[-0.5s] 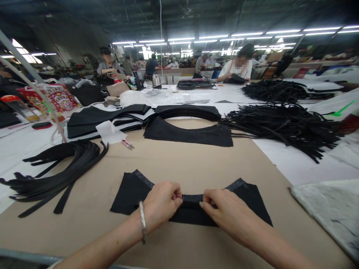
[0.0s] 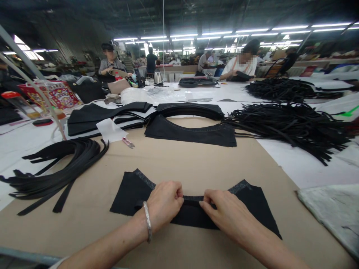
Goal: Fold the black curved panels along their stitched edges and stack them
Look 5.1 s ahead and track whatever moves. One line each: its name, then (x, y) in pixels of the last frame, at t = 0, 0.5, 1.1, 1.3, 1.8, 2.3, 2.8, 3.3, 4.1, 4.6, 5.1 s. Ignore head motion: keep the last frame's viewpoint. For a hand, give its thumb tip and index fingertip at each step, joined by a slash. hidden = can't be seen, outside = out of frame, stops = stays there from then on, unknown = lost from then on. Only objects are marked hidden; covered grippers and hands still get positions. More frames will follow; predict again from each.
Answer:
left hand: (179, 199)/(181, 202) (178, 199)/(181, 201) (177, 199)/(179, 201) (176, 200)/(179, 201) (177, 199)/(179, 195) (190, 213)/(200, 211) (183, 213)/(206, 204) (182, 214)/(207, 205) (204, 215)/(225, 204) (203, 212)/(224, 203) (208, 210)/(227, 205)
right hand: (206, 201)/(208, 211) (205, 201)/(208, 210) (203, 201)/(207, 211) (203, 201)/(206, 210) (202, 201)/(207, 206) (202, 202)/(210, 196) (225, 200)/(230, 203) (224, 200)/(229, 203) (249, 189)/(254, 194) (247, 189)/(254, 196) (246, 190)/(250, 189)

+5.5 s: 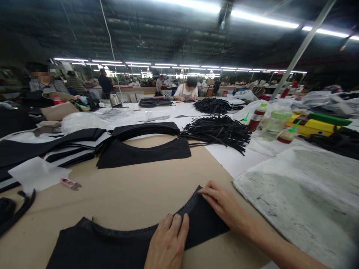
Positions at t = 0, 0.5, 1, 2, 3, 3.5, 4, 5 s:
narrow black strip: (152, 230) (158, 225) (147, 233) (150, 230) (155, 226) (157, 225) (161, 223) (161, 222)
left hand: (176, 235)/(188, 215) (184, 246)/(187, 217) (102, 237)/(107, 232) (100, 237)/(103, 236) (97, 238)/(98, 241) (97, 236)/(98, 241) (95, 237)/(94, 238) (82, 234)/(85, 231)
right hand: (208, 194)/(200, 196) (207, 200)/(199, 190) (160, 246)/(141, 242) (163, 247)/(141, 244) (132, 252)/(113, 243) (127, 254)/(112, 246) (126, 253)/(114, 250) (130, 252)/(112, 246)

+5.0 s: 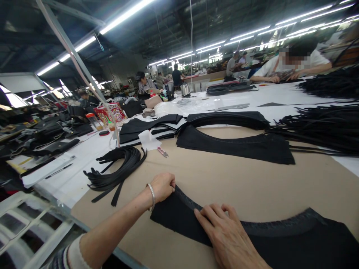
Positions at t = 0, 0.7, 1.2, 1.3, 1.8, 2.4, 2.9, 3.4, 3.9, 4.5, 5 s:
black curved fabric panel: (250, 242) (250, 242) (250, 242) (250, 242) (250, 242) (250, 242) (236, 231) (231, 229) (231, 231) (232, 232) (227, 225)
narrow black strip: (242, 224) (243, 225) (243, 225) (242, 225) (243, 225) (243, 225) (232, 221) (225, 220) (225, 220) (225, 220) (222, 218)
left hand: (172, 190)/(174, 189) (172, 190)/(172, 183) (167, 191)/(176, 190) (165, 193)/(176, 189) (163, 199)/(176, 191) (171, 188)/(178, 179) (172, 192)/(176, 190) (171, 189)/(176, 194) (167, 189)/(180, 196) (164, 203)/(177, 198) (160, 203)/(172, 196)
right hand: (209, 229)/(195, 213) (208, 226)/(196, 212) (210, 226)/(195, 213) (210, 226)/(195, 213) (209, 226)/(195, 213) (199, 211)/(188, 197) (183, 199)/(182, 197) (185, 201)/(179, 204) (185, 201)/(178, 203) (190, 209)/(179, 203) (184, 200)/(171, 194)

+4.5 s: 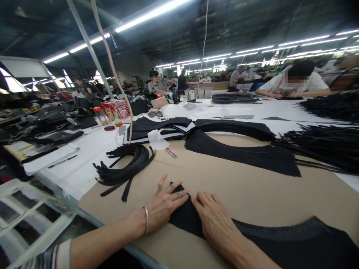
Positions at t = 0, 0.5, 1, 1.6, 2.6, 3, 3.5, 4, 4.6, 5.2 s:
black curved fabric panel: (247, 235) (241, 228) (242, 227) (241, 225) (205, 232) (211, 236) (227, 239) (231, 242) (231, 243) (230, 240)
narrow black strip: (237, 224) (234, 222) (239, 224) hidden hidden (249, 225) (272, 230) (269, 229) (266, 230) (272, 230)
left hand: (178, 203)/(191, 198) (173, 202)/(185, 197) (173, 203)/(184, 195) (172, 203)/(183, 193) (171, 204)/(181, 193) (171, 202)/(182, 194) (173, 195)/(185, 194) (197, 206)/(205, 210) (199, 206)/(210, 213) (202, 214)/(216, 218)
right hand: (204, 210)/(192, 204) (198, 201)/(184, 194) (192, 199)/(183, 195) (189, 197)/(179, 192) (191, 195)/(177, 185) (192, 193)/(176, 183) (212, 209)/(204, 197) (214, 219)/(214, 214) (223, 220)/(215, 216) (228, 223)/(222, 226)

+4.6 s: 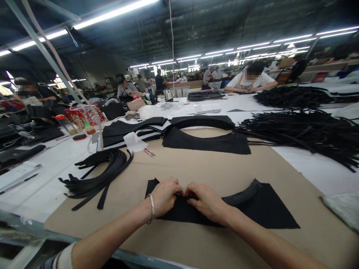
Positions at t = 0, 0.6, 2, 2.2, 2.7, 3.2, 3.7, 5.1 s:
black curved fabric panel: (200, 217) (200, 215) (213, 218) (212, 220) (209, 235) (217, 237) (221, 237) (225, 242)
narrow black strip: (225, 200) (228, 198) (209, 205) (210, 207) (207, 219) (217, 221) (221, 222) (224, 225)
left hand: (173, 194)/(183, 198) (175, 200)/(188, 201) (189, 209)/(205, 204) (186, 212)/(203, 206) (194, 220)/(208, 215) (196, 231)/(212, 221) (199, 227)/(217, 217) (216, 243)/(221, 222)
right hand: (192, 200)/(187, 199) (196, 201)/(192, 205) (219, 206)/(213, 211) (223, 210)/(217, 214) (216, 222)/(212, 228) (232, 225)/(229, 231) (241, 227)/(237, 234) (242, 232)/(237, 237)

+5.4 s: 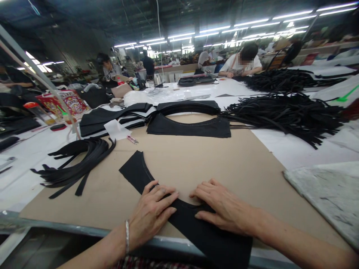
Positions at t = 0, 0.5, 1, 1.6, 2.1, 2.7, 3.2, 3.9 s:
black curved fabric panel: (183, 220) (189, 226) (193, 231) (167, 204) (172, 207) (178, 213) (179, 214) (179, 216)
narrow black strip: (185, 204) (165, 193) (170, 196) (174, 197) (178, 199) (184, 203) (187, 204) (187, 206)
left hand: (173, 207)/(182, 196) (189, 209)/(200, 211) (189, 216)/(203, 207) (194, 218)/(208, 213) (200, 216)/(220, 212) (216, 222)/(229, 216) (219, 224)/(233, 215) (219, 227)/(231, 215)
right hand: (199, 216)/(195, 206) (207, 211)/(203, 214) (217, 217)/(214, 219) (230, 219)/(227, 220) (234, 220)/(226, 215) (242, 217)/(236, 222) (254, 220)/(237, 220) (266, 233)/(239, 219)

